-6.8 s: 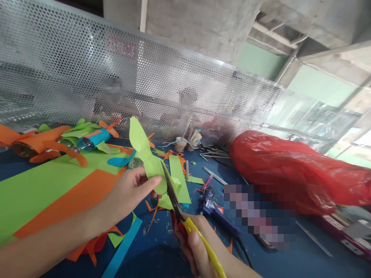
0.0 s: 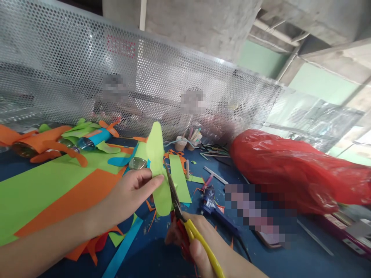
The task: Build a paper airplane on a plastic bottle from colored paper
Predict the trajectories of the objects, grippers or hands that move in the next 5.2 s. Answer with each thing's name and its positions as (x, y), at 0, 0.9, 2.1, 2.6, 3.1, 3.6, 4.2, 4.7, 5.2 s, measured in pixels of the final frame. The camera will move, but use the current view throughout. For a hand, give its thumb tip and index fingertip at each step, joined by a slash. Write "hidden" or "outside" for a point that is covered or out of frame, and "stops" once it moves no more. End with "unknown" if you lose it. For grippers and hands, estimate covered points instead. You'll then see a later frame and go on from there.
green paper propeller: hidden (162, 174) hidden (161, 175) (162, 179) (163, 183) stops
right hand: (194, 244)/(178, 249) (193, 238)/(181, 244) (192, 244)/(190, 245) (193, 247)/(189, 246) (192, 243)/(186, 248) (192, 250)/(181, 247) stops

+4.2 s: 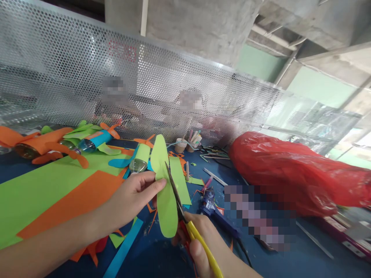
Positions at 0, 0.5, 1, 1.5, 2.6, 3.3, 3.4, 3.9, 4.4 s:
green paper propeller: (164, 185) (164, 185) (164, 185) (164, 185) (156, 182) (154, 196) (152, 202) (152, 244) (155, 238)
yellow and red scissors: (184, 219) (184, 218) (184, 218) (185, 218) (172, 195) (164, 191) stops
left hand: (167, 179)/(157, 198) (167, 179)/(163, 195) (167, 179)/(155, 197) (168, 179)/(159, 201) (162, 178)/(162, 187) (155, 194)/(156, 196) (152, 201)/(154, 199) (136, 244)/(151, 256) (138, 251)/(154, 256)
right hand: (192, 245)/(178, 246) (192, 245)/(179, 249) (190, 242)/(180, 247) (192, 242)/(179, 247) (173, 201)/(167, 200) (167, 217)/(164, 210) (173, 219)/(166, 217) (185, 222)/(167, 215) (177, 204)/(168, 202)

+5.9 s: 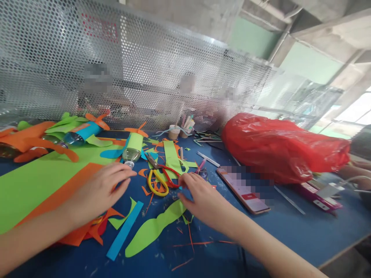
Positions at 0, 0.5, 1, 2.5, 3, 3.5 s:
green paper propeller: (159, 223) (159, 223) (162, 210) (164, 205) stops
blue hot glue gun: (203, 179) (204, 185) (212, 188) (195, 200) (193, 201) (195, 198)
left hand: (130, 179)/(136, 176) (148, 226)/(161, 219) (154, 231)/(165, 211) (158, 236)/(167, 213) stops
right hand: (181, 194)/(179, 188) (204, 194)/(206, 181) (215, 193)/(213, 186) (188, 213)/(204, 229) (190, 213)/(201, 229) (192, 212)/(210, 227)

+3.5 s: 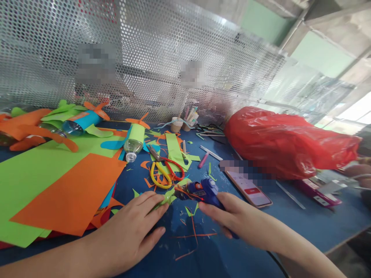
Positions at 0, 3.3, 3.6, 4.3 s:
blue hot glue gun: (204, 192) hidden hidden (199, 176)
left hand: (162, 227)/(170, 206) (159, 157)/(161, 144) stops

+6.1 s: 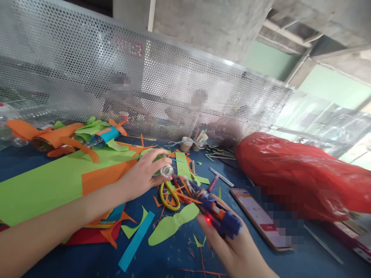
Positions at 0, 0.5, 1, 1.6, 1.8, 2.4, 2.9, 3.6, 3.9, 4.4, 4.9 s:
green paper propeller: (175, 222) (175, 222) (176, 222) (176, 220) (176, 217) (174, 222) (164, 190) (163, 186) stops
blue hot glue gun: (214, 210) (218, 223) hidden hidden hidden hidden (219, 230) stops
left hand: (170, 176)/(172, 165) (166, 183)/(171, 172) (161, 181)/(170, 175) (162, 183)/(170, 176) (161, 183)/(170, 176) (162, 181)/(170, 173) (162, 178)/(171, 174) (162, 180)/(172, 174) (162, 181)/(172, 173) stops
right hand: (198, 214)/(195, 216) (222, 234)/(221, 222) (189, 221)/(183, 216) (187, 216)/(186, 220) (190, 215)/(187, 218) (185, 219)/(181, 217) (170, 188)/(172, 193) (167, 185)/(171, 190) (167, 182)/(169, 186) (164, 181)/(169, 183) (161, 192)/(170, 181)

